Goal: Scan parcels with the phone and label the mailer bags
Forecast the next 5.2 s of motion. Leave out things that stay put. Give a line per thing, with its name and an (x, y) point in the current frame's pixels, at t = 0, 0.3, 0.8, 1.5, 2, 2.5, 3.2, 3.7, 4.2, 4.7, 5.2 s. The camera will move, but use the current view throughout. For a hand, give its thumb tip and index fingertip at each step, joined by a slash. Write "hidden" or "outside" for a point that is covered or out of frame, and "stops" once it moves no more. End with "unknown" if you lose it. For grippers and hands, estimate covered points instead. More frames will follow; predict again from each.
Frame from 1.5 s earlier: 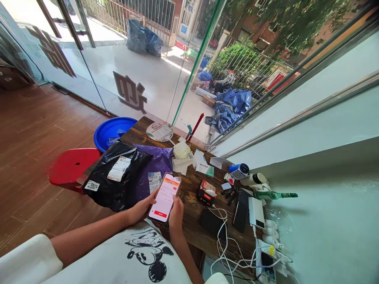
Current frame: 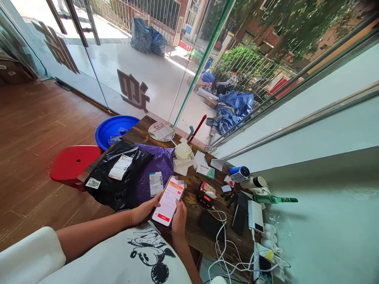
smartphone with lit screen: (168, 202) (167, 200) (166, 199) (167, 199) (168, 198) (182, 208) (185, 210) stops
small white label sticker: hidden hidden hidden hidden hidden hidden (211, 192) (211, 192) (211, 192) (161, 196) hidden
left hand: (159, 206)/(167, 186) (158, 204)/(167, 185) (162, 197)/(166, 184) (163, 198)/(169, 184) (163, 196)/(168, 184) (171, 211)/(169, 204) (208, 196)/(210, 188) (213, 193)/(209, 191) (213, 190)/(209, 189) (162, 191)/(162, 188) (96, 208)/(95, 203)
right hand: (176, 198)/(171, 199) (175, 198)/(171, 195) (173, 201)/(170, 193) (173, 191)/(171, 190) (172, 191)/(172, 189) (172, 210)/(180, 207) (213, 204)/(213, 200) (215, 199)/(213, 196) (215, 199)/(211, 198) (162, 201)/(161, 201) (136, 190)/(132, 185)

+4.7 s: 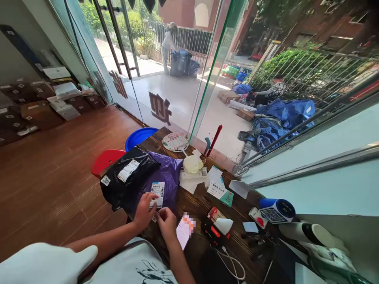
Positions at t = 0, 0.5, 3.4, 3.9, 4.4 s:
left hand: (157, 202)/(158, 199) (99, 201)/(101, 197) unknown
right hand: (155, 214)/(156, 214) (140, 195)/(138, 190) (206, 265)/(214, 261) outside outside/(241, 277)

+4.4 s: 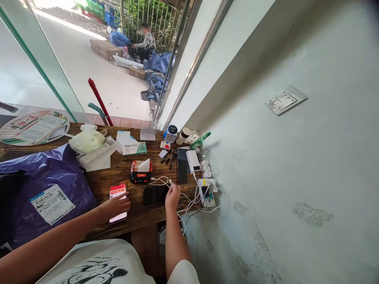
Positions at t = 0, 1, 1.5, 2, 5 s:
smartphone with lit screen: (118, 203) (118, 209) (112, 215) (116, 195) (129, 188)
black and orange label printer: (141, 172) (141, 172) (141, 172) (141, 171) (159, 159)
white charging cable: (178, 193) (159, 219) (158, 221) (129, 227) (129, 227)
left hand: (120, 210)/(130, 209) (118, 218)/(133, 194) (116, 228)/(132, 205) (122, 202)/(127, 204) unknown
right hand: (172, 186)/(169, 183) (142, 210)/(138, 216) (135, 216)/(134, 224) (130, 181)/(150, 164) (126, 195)/(131, 184)

